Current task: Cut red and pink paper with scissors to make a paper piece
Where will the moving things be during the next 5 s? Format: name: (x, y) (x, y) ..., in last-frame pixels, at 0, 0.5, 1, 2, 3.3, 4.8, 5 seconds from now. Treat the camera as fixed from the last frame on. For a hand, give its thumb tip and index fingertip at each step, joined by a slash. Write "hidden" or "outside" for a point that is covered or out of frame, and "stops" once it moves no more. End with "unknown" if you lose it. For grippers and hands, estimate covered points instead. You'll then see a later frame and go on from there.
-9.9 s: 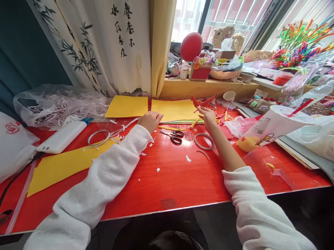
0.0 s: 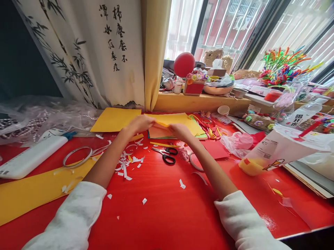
peach-pink paper sheet: (158, 133) (159, 128) (157, 129) (160, 127) (154, 132) (152, 115) (169, 152)
bunch of yellow paper sheets: (172, 122) (169, 113) (165, 116) (168, 112) (169, 123) hidden hidden
left hand: (153, 123)/(154, 125) (157, 141)/(157, 132) (157, 122)/(155, 130) (157, 126)/(155, 129) (157, 128)/(156, 127) unknown
right hand: (169, 130)/(167, 128) (179, 119)/(178, 125) (168, 124)/(168, 120) (178, 119)/(175, 124) (161, 134)/(163, 127) (181, 89)/(168, 95) (200, 98)/(193, 81)

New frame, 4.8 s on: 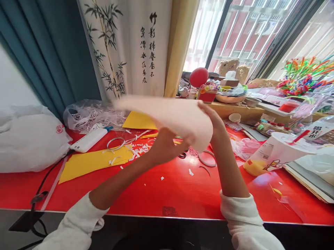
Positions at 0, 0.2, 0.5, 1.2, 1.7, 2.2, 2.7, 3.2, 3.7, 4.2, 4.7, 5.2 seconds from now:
peach-pink paper sheet: (175, 117) (185, 142) (193, 131) (162, 100) (180, 111) (187, 109) (181, 125) (181, 122) (178, 126) (178, 128) (175, 131) (175, 131)
right hand: (196, 102)/(186, 104) (208, 108)/(204, 96) (203, 118)/(199, 111) (211, 106)/(196, 110) (200, 109)/(197, 106) (199, 101)/(193, 103) (194, 112)/(189, 109) (198, 102)/(197, 107) (198, 100)/(198, 106) (201, 98)/(200, 108) (199, 99)/(196, 108) (199, 100)/(196, 108)

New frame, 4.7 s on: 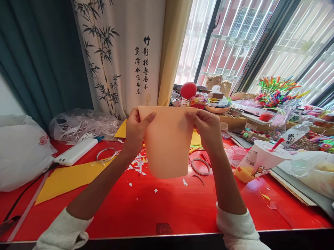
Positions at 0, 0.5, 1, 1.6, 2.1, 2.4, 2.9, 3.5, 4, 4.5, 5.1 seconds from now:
peach-pink paper sheet: (168, 141) (167, 141) (170, 139) (171, 139) (173, 148) (175, 147) (176, 157) (176, 180) (192, 149) (181, 142) (151, 171)
left hand: (155, 113)/(150, 110) (155, 113)/(150, 111) (153, 111)/(152, 111) (153, 111)/(154, 113) (150, 110)/(151, 110) (151, 111)/(153, 111) (160, 119)/(160, 121) (175, 133)/(173, 139) (168, 153)/(164, 159) (178, 133)/(175, 126) (169, 131)/(162, 137)
right hand: (188, 112)/(186, 120) (188, 113)/(186, 120) (190, 112)/(189, 120) (192, 112)/(194, 122) (191, 112)/(194, 123) (193, 112)/(196, 122) (190, 121)/(194, 111) (172, 124)/(172, 128) (212, 110)/(210, 114) (183, 121)/(185, 125) (167, 125)/(169, 131)

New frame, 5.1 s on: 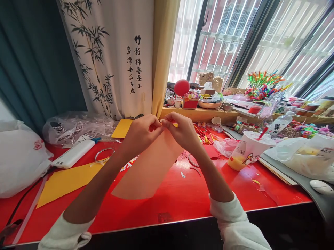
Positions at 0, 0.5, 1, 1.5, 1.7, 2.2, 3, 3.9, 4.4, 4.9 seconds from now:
peach-pink paper sheet: (150, 164) (168, 145) (176, 132) (163, 156) (177, 142) (186, 137) (177, 150) (170, 135) (160, 157) (167, 153)
left hand: (165, 126)/(158, 132) (161, 142)/(155, 147) (164, 129)/(163, 128) (166, 125)/(162, 128) (168, 136)/(165, 139) (167, 153)/(166, 161) (171, 138)/(167, 141) (167, 127)/(168, 124) (167, 125)/(161, 127) (161, 139)/(157, 142)
right hand: (162, 121)/(165, 126) (182, 110)/(182, 114) (191, 103)/(191, 107) (169, 116)/(171, 121) (192, 104)/(192, 108) (206, 101)/(205, 105) (189, 106)/(189, 110) (176, 111)/(178, 116) (163, 120)/(168, 125) (178, 109)/(179, 114)

